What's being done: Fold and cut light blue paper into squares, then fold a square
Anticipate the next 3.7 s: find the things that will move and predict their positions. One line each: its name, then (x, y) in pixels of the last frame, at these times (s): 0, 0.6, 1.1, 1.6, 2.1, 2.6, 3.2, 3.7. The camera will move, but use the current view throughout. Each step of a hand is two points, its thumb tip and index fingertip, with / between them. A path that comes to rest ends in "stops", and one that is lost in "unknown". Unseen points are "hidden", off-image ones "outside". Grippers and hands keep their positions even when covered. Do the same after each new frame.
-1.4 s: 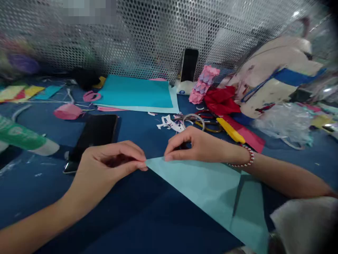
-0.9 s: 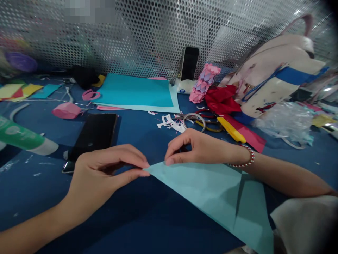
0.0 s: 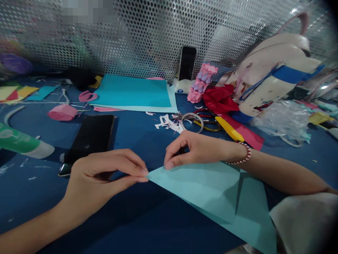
left hand: (153, 177)/(149, 180) (147, 160)/(144, 164) (153, 166)/(149, 169) (150, 162)/(147, 171) (149, 169)/(147, 169) (151, 160)/(148, 169) (148, 157)/(143, 171) (154, 155)/(152, 165)
right hand: (163, 172)/(167, 176) (162, 163)/(166, 167) (160, 160)/(164, 165) (160, 159)/(168, 165) (160, 158)/(166, 164) (159, 160)/(164, 166) (159, 158)/(164, 164) (158, 157)/(164, 163)

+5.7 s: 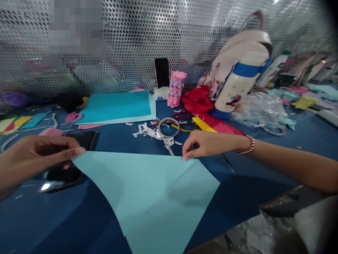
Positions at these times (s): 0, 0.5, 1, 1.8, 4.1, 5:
light blue folded paper sheet: (156, 190) (160, 182) (173, 188) (154, 182) (153, 172) (155, 170)
right hand: (181, 161)/(187, 164) (191, 153)/(200, 156) (194, 157)/(198, 157) (157, 241)/(146, 222) (155, 235)/(143, 213) (154, 234)/(145, 225)

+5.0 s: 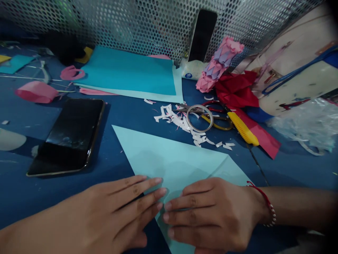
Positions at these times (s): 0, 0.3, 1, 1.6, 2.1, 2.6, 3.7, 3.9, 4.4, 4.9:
light blue folded paper sheet: (178, 168) (179, 167) (181, 206) (186, 198) (185, 188) (189, 187) (190, 198) (192, 203) (184, 168) (183, 163)
right hand: outside/(169, 237) outside/(173, 222) (132, 182)/(115, 155) (119, 160)/(108, 135) (193, 174)/(174, 150) (233, 182)/(225, 155) (211, 163)/(212, 153) (216, 169)/(218, 161) (229, 155)/(227, 144) (226, 151)/(225, 144)

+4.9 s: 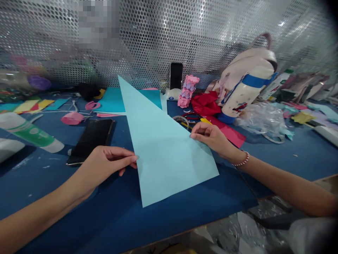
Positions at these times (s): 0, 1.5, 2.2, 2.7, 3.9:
light blue folded paper sheet: (164, 150) (166, 167) (143, 130) (147, 139) (147, 145)
left hand: (138, 158)/(137, 160) (142, 158)/(135, 165) (86, 161)/(100, 145) (95, 143)/(112, 132) (114, 145)/(98, 83)
right hand: (187, 137)/(193, 136) (161, 139)/(168, 138) (180, 129)/(165, 131) (165, 157)/(157, 163) (137, 70)/(133, 72)

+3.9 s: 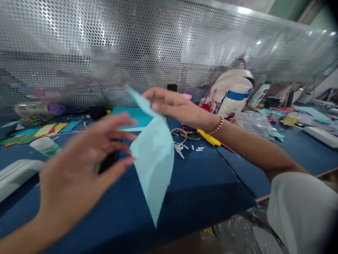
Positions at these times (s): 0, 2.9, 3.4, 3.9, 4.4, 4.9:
light blue folded paper sheet: (154, 154) (180, 164) (179, 169) (181, 165) stops
left hand: (133, 155)/(123, 115) (118, 211)/(144, 200) unknown
right hand: (147, 106)/(142, 104) (196, 187)/(196, 189) (190, 197)/(193, 181) (190, 190)/(193, 183) (184, 189)/(187, 184) (189, 212)/(177, 198)

